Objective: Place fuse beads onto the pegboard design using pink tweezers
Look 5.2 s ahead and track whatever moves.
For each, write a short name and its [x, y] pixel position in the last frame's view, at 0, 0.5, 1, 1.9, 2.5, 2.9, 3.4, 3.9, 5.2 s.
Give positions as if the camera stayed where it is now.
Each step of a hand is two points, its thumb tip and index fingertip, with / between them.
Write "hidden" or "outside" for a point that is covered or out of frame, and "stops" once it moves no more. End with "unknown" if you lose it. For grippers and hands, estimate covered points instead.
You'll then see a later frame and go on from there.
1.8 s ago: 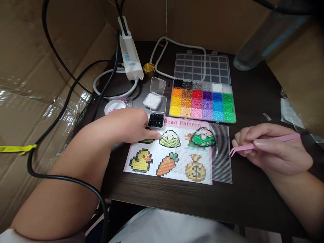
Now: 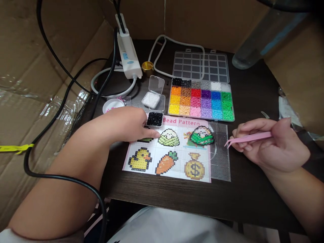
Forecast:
pink tweezers: [257, 136] [256, 137] [254, 137] [253, 138] [248, 134] [243, 141] [252, 119] [259, 110] [261, 109]
left hand: [161, 137]/[140, 137] [161, 137]/[139, 137] [161, 137]/[138, 137] [161, 136]/[138, 136] [159, 135]/[140, 137] [159, 135]/[139, 137] [152, 134]/[136, 135] [154, 132]/[137, 133] [155, 131]/[138, 133]
right hand: [287, 112]/[241, 130] [286, 113]/[241, 130] [274, 117]/[240, 131] [271, 119]/[238, 130] [255, 127]/[234, 129] [222, 141]/[218, 136] [236, 116]/[229, 115] [244, 103]/[240, 106] [238, 103]/[233, 104]

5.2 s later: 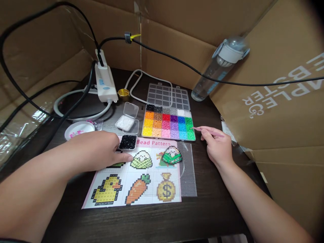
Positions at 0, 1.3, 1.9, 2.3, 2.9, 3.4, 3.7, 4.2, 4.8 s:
pink tweezers: [213, 133] [211, 136] [195, 159] [193, 159] stops
left hand: [130, 155]/[110, 159] [130, 157]/[111, 160] [128, 157]/[110, 159] [127, 158]/[109, 160] [131, 157]/[110, 161] [131, 157]/[109, 161] [131, 157]/[110, 162] [134, 159]/[112, 163] [137, 160]/[113, 163]
right hand: [199, 128]/[196, 129] [201, 132]/[198, 132] [183, 160]/[178, 160] [181, 160]/[177, 161] [180, 160]/[177, 161] [179, 159]/[177, 162] [179, 162]/[176, 163] stops

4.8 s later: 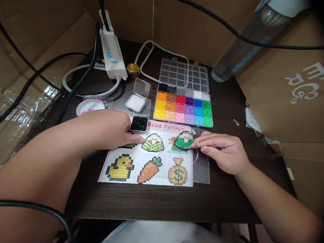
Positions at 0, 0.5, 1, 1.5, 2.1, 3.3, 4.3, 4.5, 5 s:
pink tweezers: [209, 146] [209, 146] [209, 146] [210, 144] [210, 144] [217, 134] [228, 124] stops
right hand: [194, 147]/[191, 148] [194, 147]/[191, 147] [194, 147]/[191, 147] [196, 145]/[193, 145] [197, 145]/[192, 145] [212, 133]/[205, 133] [221, 119]/[220, 121] [221, 120]/[219, 121] [216, 120]/[216, 122]

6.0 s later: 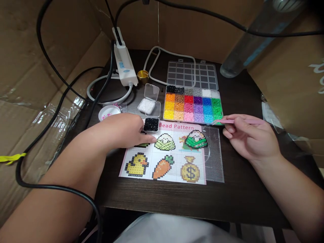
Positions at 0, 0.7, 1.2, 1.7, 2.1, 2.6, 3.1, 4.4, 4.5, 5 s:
pink tweezers: [238, 122] [238, 121] [237, 122] [236, 121] [240, 119] [244, 113] [242, 111] [242, 113] [242, 114] [245, 113]
left hand: [156, 140]/[136, 143] [157, 140]/[137, 142] [157, 141]/[136, 142] [158, 141]/[136, 142] [156, 140]/[135, 140] [149, 137]/[134, 138] stops
right hand: [225, 116]/[227, 119] [225, 117]/[226, 119] [223, 117]/[224, 120] [221, 117]/[225, 120] [229, 115]/[224, 118] [229, 108]/[227, 111] [226, 108]/[225, 109] [226, 108]/[225, 111] [226, 108]/[225, 111] [231, 106]/[228, 112]

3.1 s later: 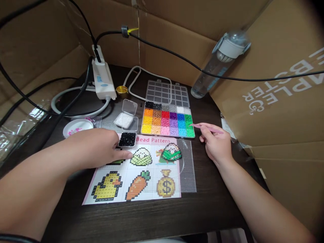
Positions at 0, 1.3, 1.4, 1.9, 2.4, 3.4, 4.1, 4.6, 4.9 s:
pink tweezers: [208, 128] [208, 129] [208, 129] [210, 129] [197, 148] [195, 153] stops
right hand: [196, 125]/[196, 125] [196, 124]/[196, 127] [196, 125]/[196, 127] [199, 123]/[198, 128] [186, 146]/[183, 148] [181, 154]/[178, 156] [180, 154]/[178, 156] stops

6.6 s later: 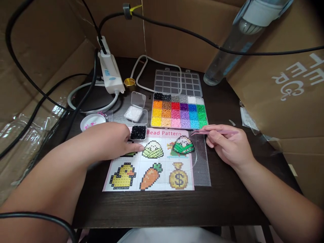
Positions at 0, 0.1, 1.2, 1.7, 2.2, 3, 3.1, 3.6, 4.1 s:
right hand: [205, 130]/[200, 130] [204, 130]/[200, 130] [205, 131]/[202, 130] [206, 131]/[202, 130] [204, 129]/[201, 130] [202, 131]/[203, 131] [204, 131]/[203, 130] [203, 138]/[200, 136] [204, 135]/[202, 133]

